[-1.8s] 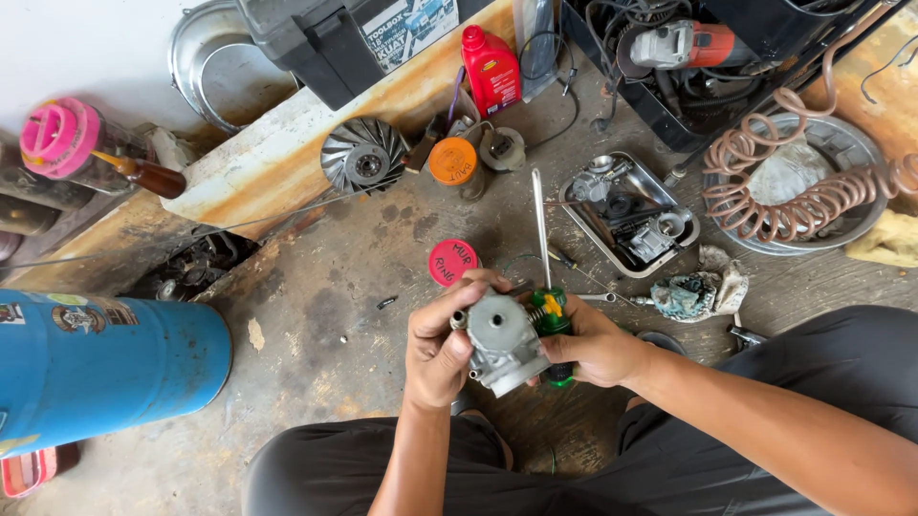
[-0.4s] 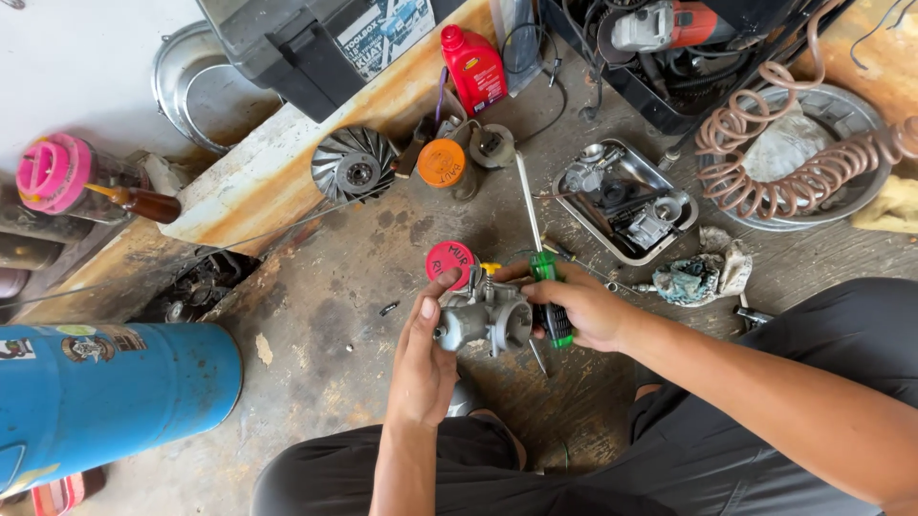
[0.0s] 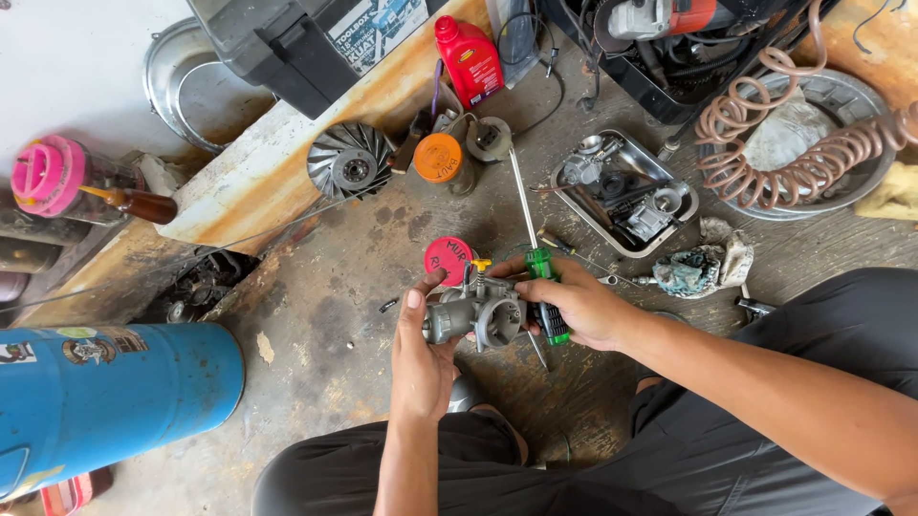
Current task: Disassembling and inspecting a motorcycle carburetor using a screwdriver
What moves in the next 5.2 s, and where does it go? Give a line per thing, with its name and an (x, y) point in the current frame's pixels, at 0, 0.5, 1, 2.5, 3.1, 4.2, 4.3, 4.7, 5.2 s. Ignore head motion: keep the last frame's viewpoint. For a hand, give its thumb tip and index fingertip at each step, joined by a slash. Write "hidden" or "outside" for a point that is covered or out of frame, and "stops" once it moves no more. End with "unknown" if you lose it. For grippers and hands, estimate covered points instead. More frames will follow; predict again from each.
left hand: (414, 292)/(443, 268) (415, 291)/(434, 269) (396, 285)/(431, 261) (398, 276)/(440, 273) (414, 294)/(463, 293) (410, 301)/(456, 290) (411, 299)/(454, 288) (407, 296)/(462, 283) (403, 299)/(461, 288)
right hand: (522, 292)/(497, 273) (521, 287)/(501, 266) (514, 279)/(498, 258) (527, 274)/(506, 257) stops

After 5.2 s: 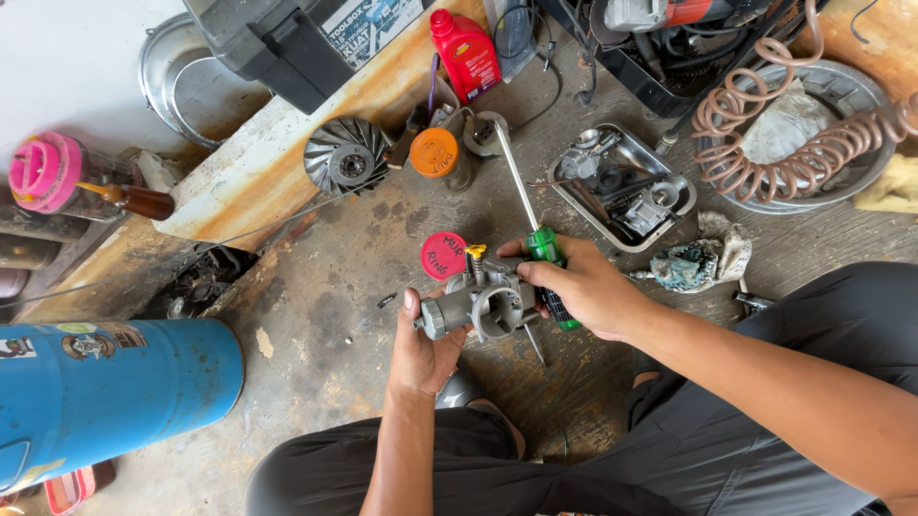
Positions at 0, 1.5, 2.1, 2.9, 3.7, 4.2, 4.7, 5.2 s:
left hand: (404, 293)/(462, 282) (398, 303)/(459, 291) (390, 294)/(462, 290) (393, 312)/(481, 284) (397, 297)/(471, 282) (402, 301)/(466, 282) (399, 293)/(465, 275) (395, 300)/(466, 289)

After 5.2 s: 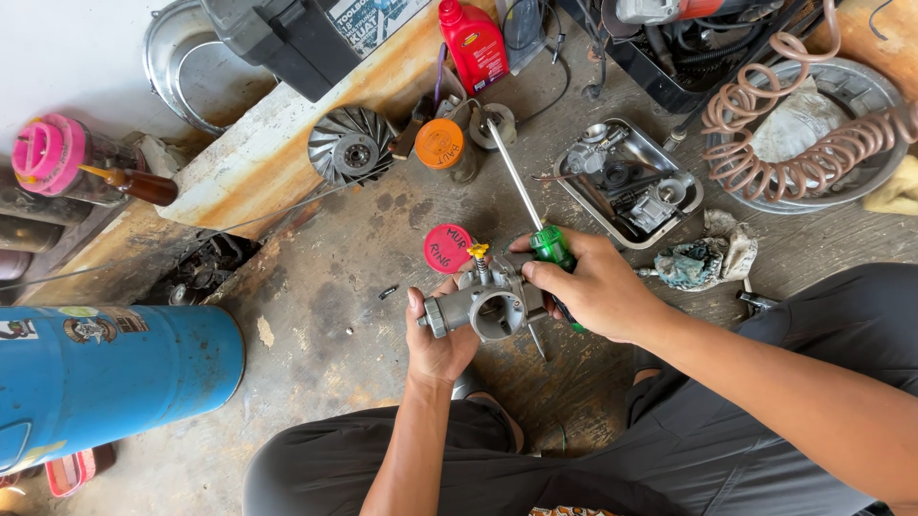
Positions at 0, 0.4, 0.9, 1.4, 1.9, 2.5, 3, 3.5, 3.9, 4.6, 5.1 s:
grey metal carburetor: (483, 304) (483, 303) (486, 300) (493, 290) (494, 287) (503, 248) (485, 249) (450, 240) (448, 243) (457, 265) (464, 265)
green-handled screwdriver: (546, 242) (546, 242) (546, 242) (539, 253) (543, 241) (566, 222) (572, 218) (600, 236) hidden hidden (549, 320)
left hand: (400, 290)/(472, 281) (403, 283)/(475, 273) (406, 279)/(474, 276) (441, 262)/(476, 274) (436, 266)/(469, 271) (415, 256)/(451, 269) (534, 277)/(473, 227) (458, 243)/(431, 224) (467, 253)/(433, 226) (400, 250)/(454, 214) (401, 245)/(468, 213)
right hand: (531, 273)/(514, 255) (530, 271)/(514, 254) (534, 266)/(517, 254) (526, 267)/(510, 257) (535, 260)/(516, 246) (548, 232)/(534, 221) (552, 231)/(547, 232) (598, 258)/(603, 230) (601, 282)/(597, 253) (568, 267)/(576, 251) (548, 197)/(527, 192)

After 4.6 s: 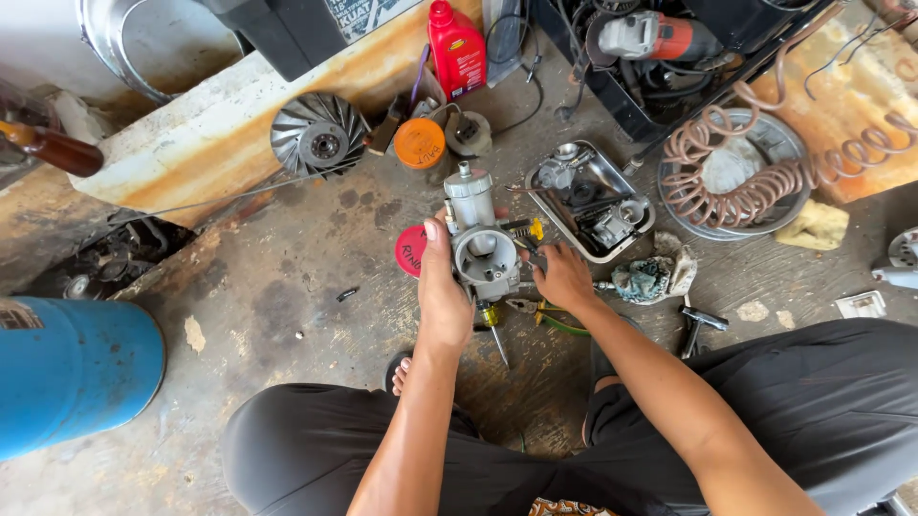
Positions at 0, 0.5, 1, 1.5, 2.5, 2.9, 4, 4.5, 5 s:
grey metal carburetor: (480, 244) (488, 244) (520, 249) (526, 249) (553, 245) (556, 257) (572, 280) (517, 241) (441, 225)
left hand: (428, 224)/(477, 194) (428, 218)/(493, 194) (465, 220)/(529, 185) (453, 231)/(535, 205) (545, 257)/(535, 205) (544, 274)/(544, 221) (570, 289)/(569, 247) (503, 251)/(500, 210) (438, 233)/(415, 215)
right hand: (536, 268)/(543, 254) (584, 181)/(561, 175) (592, 295)/(586, 267) (562, 301)/(561, 287) (598, 275)/(593, 255) (603, 253)/(604, 220) (620, 268)/(607, 283) (662, 179)/(633, 169) (612, 247)/(612, 247)

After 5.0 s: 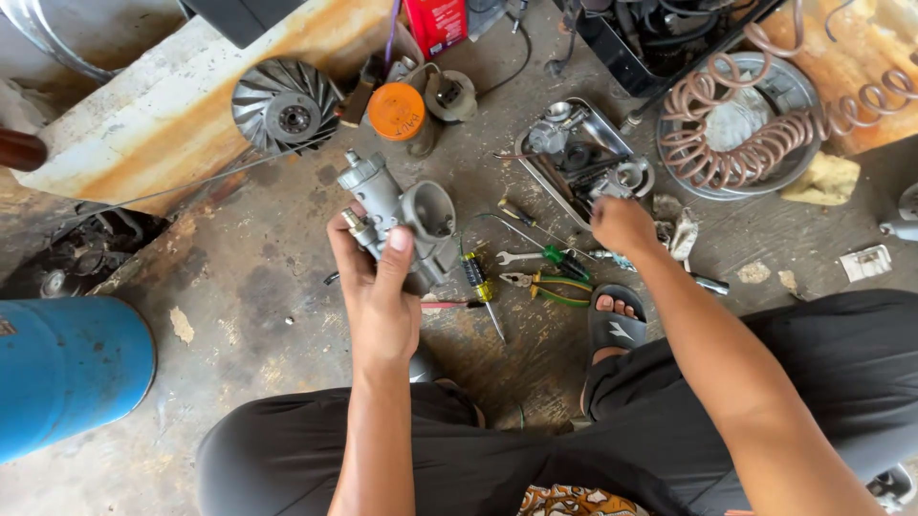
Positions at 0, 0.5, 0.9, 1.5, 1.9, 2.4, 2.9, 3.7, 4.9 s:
grey metal carburetor: (400, 219) (327, 261) (330, 260) (315, 243) (340, 221) (324, 211) (363, 225) (539, 277) (479, 254)
purple toothbrush: (392, 32) (392, 32) (392, 32) (392, 32) (403, 35) (386, 32) (481, 115) (576, 238) (564, 315)
left hand: (396, 230)/(372, 209) (327, 256)/(307, 257) (330, 271)/(311, 259) (324, 255)/(297, 239) (356, 234)/(312, 225) (341, 230)/(302, 203) (364, 253)/(342, 173) (560, 321)/(516, 229) (496, 296)/(449, 236)
right hand: (597, 219)/(598, 219) (504, 217)/(498, 211) (408, 157)/(404, 151) (377, 64)/(386, 51) (389, 79)/(398, 51) (387, 54)/(388, 37) (483, 135)/(493, 95) (608, 254)/(579, 236) (548, 296)/(554, 296)

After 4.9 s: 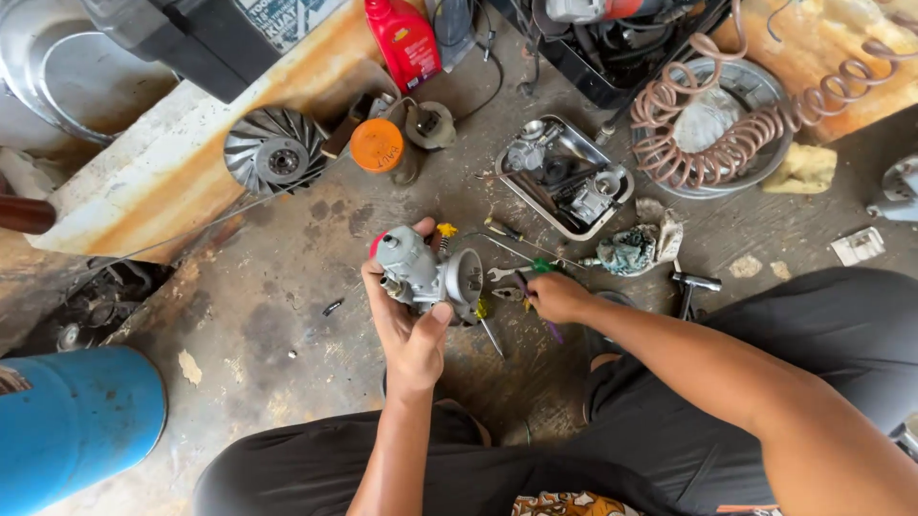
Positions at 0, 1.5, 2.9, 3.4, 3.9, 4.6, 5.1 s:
grey metal carburetor: (427, 272) (467, 276) (483, 298) (479, 302) (499, 305) (478, 301) (473, 301)
dirty blue-and-white rag: (638, 244) (515, 242) (542, 248) (547, 246) (551, 267) (533, 255) (533, 246)
left hand: (444, 310)/(401, 258) (467, 317)/(449, 235) (496, 348)/(465, 268) (491, 351)/(457, 271) (518, 353)/(472, 285) (495, 348)/(452, 274) (488, 349)/(447, 271)
right hand: (531, 304)/(538, 304) (514, 247)/(505, 235) (534, 236)/(520, 215) (547, 225)/(528, 219) (534, 269)/(546, 255) (524, 269)/(500, 231) (536, 211)/(520, 201)

